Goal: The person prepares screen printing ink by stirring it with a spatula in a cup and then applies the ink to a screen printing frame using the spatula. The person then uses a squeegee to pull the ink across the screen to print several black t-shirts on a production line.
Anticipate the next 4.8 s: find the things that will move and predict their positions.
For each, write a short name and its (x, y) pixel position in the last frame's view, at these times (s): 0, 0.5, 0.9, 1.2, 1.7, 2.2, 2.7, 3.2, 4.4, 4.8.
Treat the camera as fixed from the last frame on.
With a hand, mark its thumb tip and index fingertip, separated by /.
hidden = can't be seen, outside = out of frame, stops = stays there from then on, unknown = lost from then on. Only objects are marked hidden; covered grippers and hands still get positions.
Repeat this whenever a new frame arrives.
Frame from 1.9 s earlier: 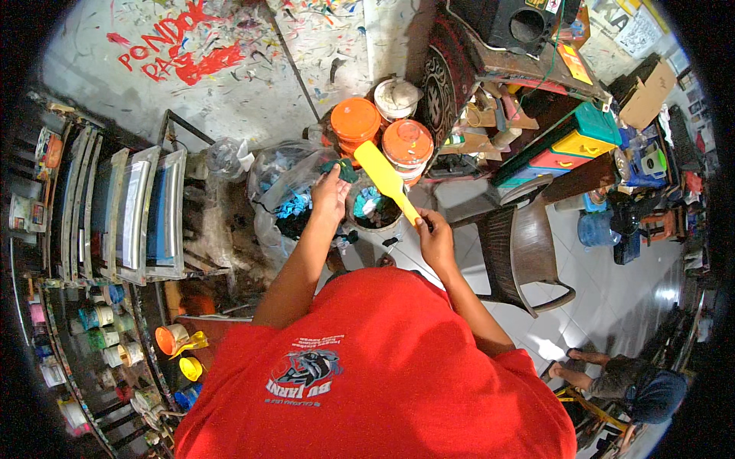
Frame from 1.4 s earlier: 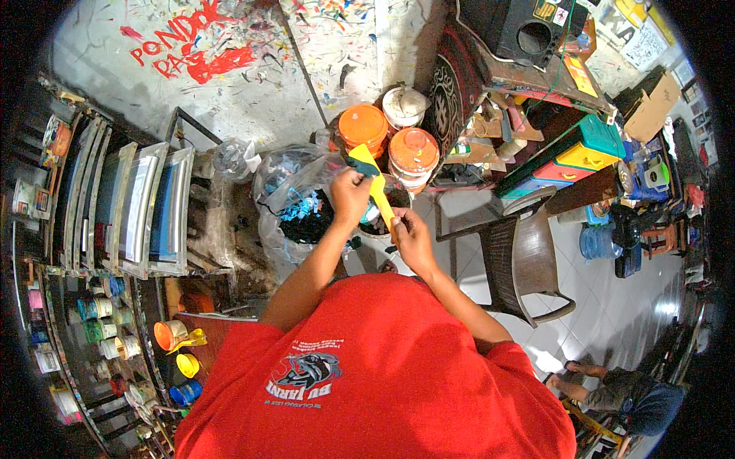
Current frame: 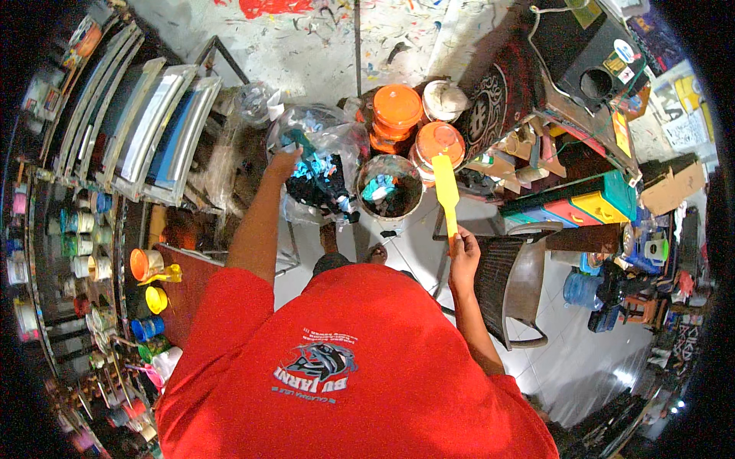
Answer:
yellow plastic spatula: (447, 195) (417, 211) (399, 251) (410, 242) (427, 253) (422, 259) (453, 262) (449, 241) (239, 430) (188, 389)
dark green rag: (299, 142) hidden hidden hidden (313, 183) (338, 181) (423, 163) (385, 184) hidden hidden
left hand: (301, 152)/(293, 157) (314, 299)/(318, 302) (312, 302)/(306, 299) (318, 217)/(310, 206) (313, 177)/(310, 171) (331, 182)/(330, 176) (422, 161)/(418, 155) (372, 243)/(365, 235) (383, 409)/(387, 406) (383, 426)/(386, 423)
right hand: (457, 235)/(453, 229) (435, 243)/(429, 239) (415, 271)/(411, 268) (424, 263)/(420, 262) (434, 274)/(432, 273) (430, 283)/(427, 279) (459, 288)/(460, 288) (457, 273)/(455, 268) (251, 417)/(245, 416) (190, 382)/(187, 381)

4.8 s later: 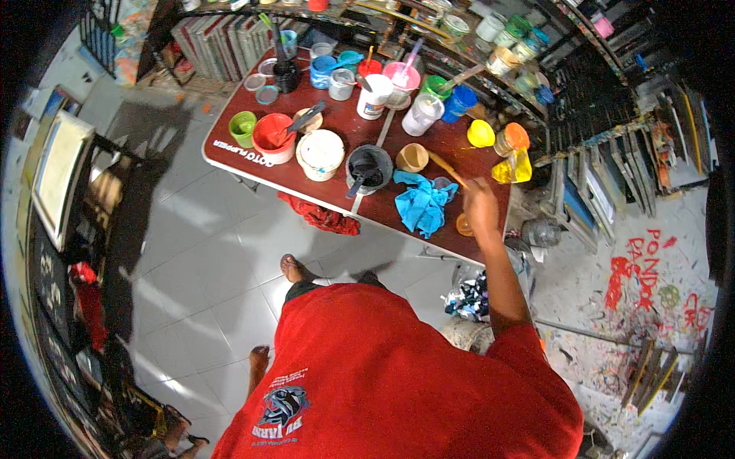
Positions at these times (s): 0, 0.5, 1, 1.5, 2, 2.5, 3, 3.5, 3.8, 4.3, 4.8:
yellow plastic spatula: (447, 169) (423, 152) (422, 144) (428, 149) (437, 151) (484, 154) (469, 237) (243, 451) (158, 432) (66, 242) (53, 212)
cup of cream-colored ink: (412, 158) (412, 158) (412, 158) (408, 164) (419, 163) (449, 153) (376, 206) (218, 386) (155, 386) (69, 291) (63, 244)
left hand: (269, 343)/(268, 344) (310, 287)/(307, 282) (411, 198)/(395, 179) (414, 181)/(388, 164) (425, 179)/(405, 158) (449, 177)/(425, 141) (385, 226)/(339, 179) (242, 381)/(188, 354) (180, 376)/(130, 370) (98, 289)/(63, 300) (87, 239)/(61, 253)
right hand: (470, 190)/(467, 183) (432, 153)/(429, 152) (425, 145)/(424, 143) (433, 148)/(433, 149) (446, 156)/(440, 151) (499, 167)/(489, 157) (496, 256)/(484, 242) (288, 449)/(261, 457) (178, 434)/(160, 431) (57, 213)/(64, 218) (56, 197)/(56, 195)

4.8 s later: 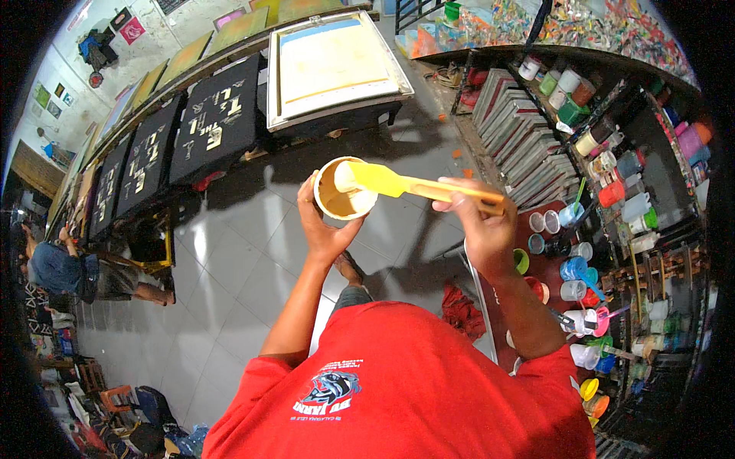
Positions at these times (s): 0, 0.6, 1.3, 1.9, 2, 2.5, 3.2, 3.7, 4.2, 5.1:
yellow plastic spatula: (413, 187) (320, 117) (298, 68) (284, 71) (278, 79) (278, 110) (291, 101) (286, 96) (308, 110) (318, 98)
cup of cream-colored ink: (345, 189) (301, 115) (261, 100) (258, 95) (259, 98) (262, 110) (264, 116) (266, 116) (247, 113) (252, 116)
left hand: (363, 210)/(317, 177) (323, 157)/(300, 115) (289, 136)/(257, 106) (290, 128)/(253, 104) (290, 131)/(254, 106) (290, 149)/(268, 111) (285, 155)/(266, 116) (287, 158)/(268, 116) (277, 147)/(243, 121) (288, 143)/(253, 125)
right hand: (451, 198)/(442, 185) (346, 130)/(329, 118) (308, 47)/(308, 55) (310, 65)/(308, 62) (304, 85)/(296, 75) (302, 116)/(287, 108) (305, 99)/(301, 97) (302, 98)/(297, 95) (337, 84)/(331, 94) (356, 87)/(348, 87)

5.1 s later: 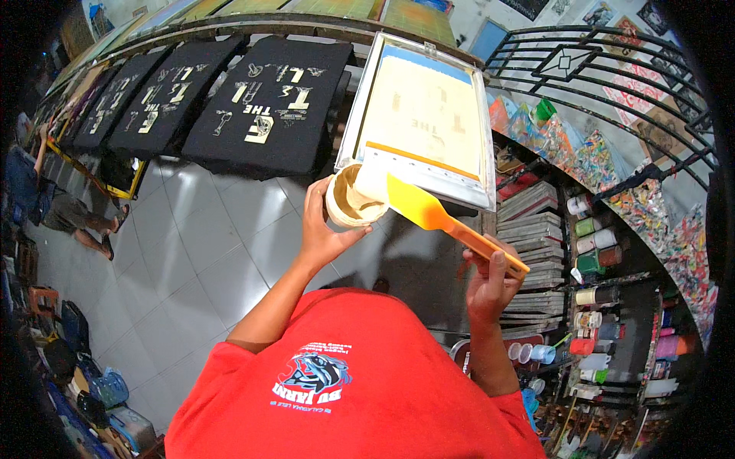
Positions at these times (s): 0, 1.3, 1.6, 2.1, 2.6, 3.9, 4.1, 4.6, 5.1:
yellow plastic spatula: (446, 223) (418, 228) (424, 218) (447, 168) (460, 100) (450, 83) (459, 86) (467, 101) (501, 103)
cup of cream-colored ink: (357, 196) (358, 223) (361, 211) (419, 142) (423, 77) (394, 51) (400, 53) (407, 54) (418, 62)
left hand: (368, 228)/(335, 178) (351, 250)/(348, 193) (354, 235)/(351, 182) (418, 169)/(409, 119) (424, 94)/(413, 65) (395, 63)/(389, 50) (406, 66)/(398, 53) (412, 67)/(405, 55) (422, 76)/(413, 60)
right hand: (497, 252)/(486, 239) (440, 243)/(434, 232) (463, 210)/(452, 211) (480, 183)/(471, 179) (483, 112)/(478, 112) (458, 94)/(453, 90) (469, 98)/(466, 96) (466, 111)/(468, 113) (517, 111)/(512, 113)

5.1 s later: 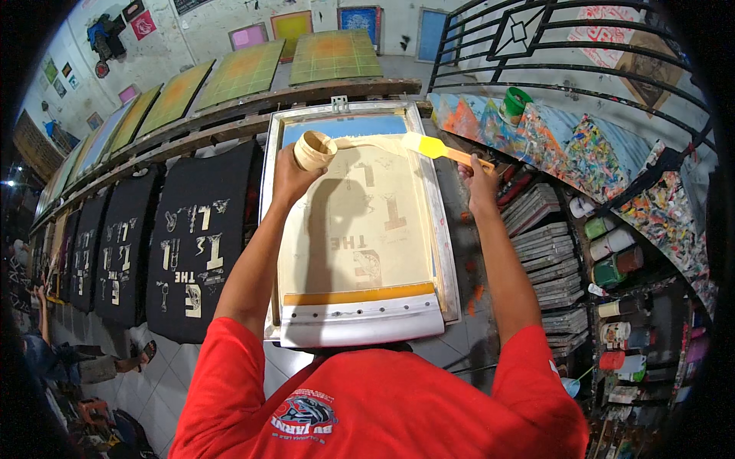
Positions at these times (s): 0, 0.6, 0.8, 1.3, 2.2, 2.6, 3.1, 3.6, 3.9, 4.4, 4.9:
yellow plastic spatula: (446, 151) (375, 169) (381, 171) (390, 167) (358, 180) (393, 148) (361, 155) (313, 157) (313, 143) (337, 141) (318, 163)
cup of cream-colored ink: (315, 150) (335, 177) (331, 179) (320, 162) (309, 171) (319, 148) (304, 143) (263, 151) (259, 154) (271, 158) (262, 159)
left hand: (325, 169)/(309, 150) (331, 202)/(322, 156) (326, 205)/(318, 155) (318, 188)/(302, 140) (319, 197)/(293, 160) (330, 167)/(310, 145) (313, 157)/(299, 143) (276, 166)/(252, 151) (273, 169)/(249, 155) (285, 172)/(262, 157) (276, 171)/(250, 161)
right hand: (470, 155)/(465, 159) (396, 182)/(385, 170) (400, 182)/(390, 170) (421, 158)/(410, 160) (396, 188)/(386, 191) (424, 159)/(416, 161) (366, 172)/(365, 167) (322, 172)/(320, 172) (321, 147)/(323, 139) (369, 148)/(362, 151) (329, 173)/(323, 162)

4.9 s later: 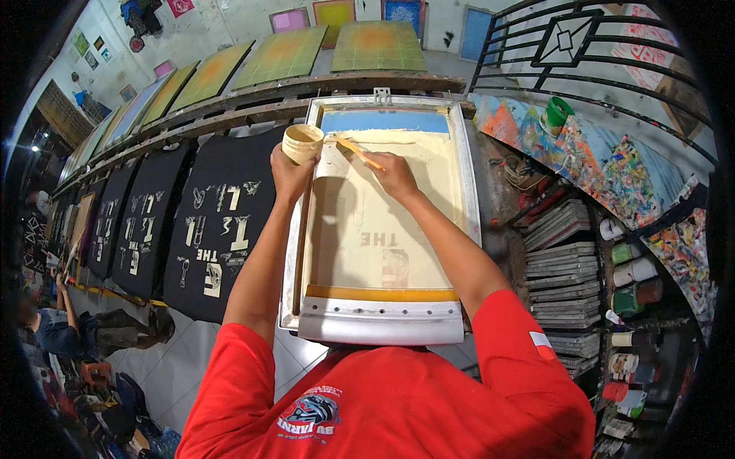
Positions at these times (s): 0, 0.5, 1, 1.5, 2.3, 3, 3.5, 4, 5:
yellow plastic spatula: (359, 154) (356, 129) (396, 126) (459, 190) (483, 202) (425, 444) outside outside outside
cup of cream-colored ink: (302, 143) (290, 147) (300, 147) (315, 162) (313, 178) (396, 388) outside outside outside
left hand: (316, 157)/(290, 144) (305, 162)/(279, 148) (314, 162)/(287, 147) (331, 180)/(301, 161) (326, 198)/(302, 173) (382, 408)/(403, 372) outside outside outside
right hand: (370, 165)/(365, 154) (365, 128)/(369, 127) (410, 130)/(410, 124) (469, 208)/(470, 196) (503, 201)/(502, 204) outside outside outside outside

